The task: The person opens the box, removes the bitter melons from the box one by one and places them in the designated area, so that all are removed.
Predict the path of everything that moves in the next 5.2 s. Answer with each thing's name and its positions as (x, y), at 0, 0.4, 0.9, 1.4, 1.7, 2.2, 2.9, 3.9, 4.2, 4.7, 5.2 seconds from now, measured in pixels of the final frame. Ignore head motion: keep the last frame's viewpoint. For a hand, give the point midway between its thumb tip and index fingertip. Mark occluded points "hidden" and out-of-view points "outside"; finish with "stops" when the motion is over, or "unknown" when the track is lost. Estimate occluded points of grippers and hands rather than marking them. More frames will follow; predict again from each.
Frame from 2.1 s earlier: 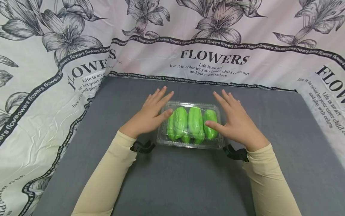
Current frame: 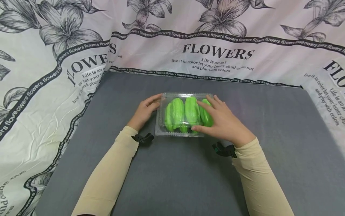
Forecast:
clear plastic clamshell box: (186, 115) (183, 112) (182, 111) (180, 110) (179, 109) (179, 109) (179, 109) (179, 108) (179, 108) (180, 109) (181, 111)
left hand: (164, 98) (160, 95) (160, 95) (159, 95) (158, 95) (158, 95) (158, 95) (159, 94) (158, 94) (159, 95) (161, 95)
right hand: (197, 114) (195, 118) (194, 118) (192, 116) (192, 117) (194, 117) (197, 117) (201, 117) (203, 119) (205, 120) (206, 118)

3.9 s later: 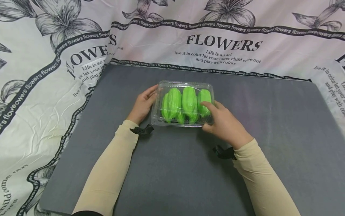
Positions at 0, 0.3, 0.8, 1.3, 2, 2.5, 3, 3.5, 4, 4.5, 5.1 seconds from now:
clear plastic clamshell box: (183, 104) (183, 104) (183, 105) (185, 107) (187, 105) (187, 101) stops
right hand: (206, 113) (208, 115) (210, 116) (211, 115) (219, 94) (224, 81) (224, 73) (222, 74) (220, 76) (217, 80) (216, 84)

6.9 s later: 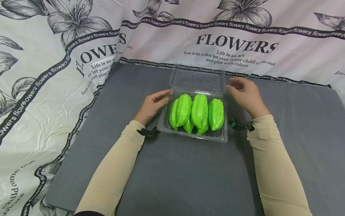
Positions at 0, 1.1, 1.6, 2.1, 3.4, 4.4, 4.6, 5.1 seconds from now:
green bitter melon: (216, 115) (216, 115) (216, 115) (216, 115) (225, 95) (233, 90) (234, 91) (234, 93)
right hand: (230, 83) (220, 106) (219, 110) (219, 109) (230, 85) (238, 81) (238, 82) (239, 85)

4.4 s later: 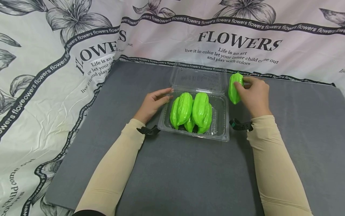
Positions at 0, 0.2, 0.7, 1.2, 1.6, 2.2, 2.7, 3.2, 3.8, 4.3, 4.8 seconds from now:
right hand: (240, 79) (240, 81) (241, 83) (239, 84) (239, 85) (239, 84) (242, 81) (238, 78) (226, 83) (216, 92) (208, 102)

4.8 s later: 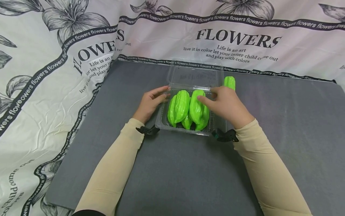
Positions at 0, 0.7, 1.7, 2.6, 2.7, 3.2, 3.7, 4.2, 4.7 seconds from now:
green bitter melon: (197, 107) (197, 107) (198, 106) (206, 99) (209, 97) (220, 91) (229, 86) (238, 83) (244, 84)
right hand: (207, 100) (203, 105) (203, 105) (210, 92) (212, 92) (224, 87) (232, 83) (242, 76) (250, 75)

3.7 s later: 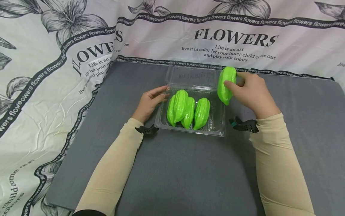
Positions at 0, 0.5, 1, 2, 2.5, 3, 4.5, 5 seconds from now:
green bitter melon: (226, 85) (236, 82) (241, 82) (244, 87) (242, 89) stops
right hand: (230, 82) (240, 75) (247, 74) (250, 81) (248, 83) (247, 84) stops

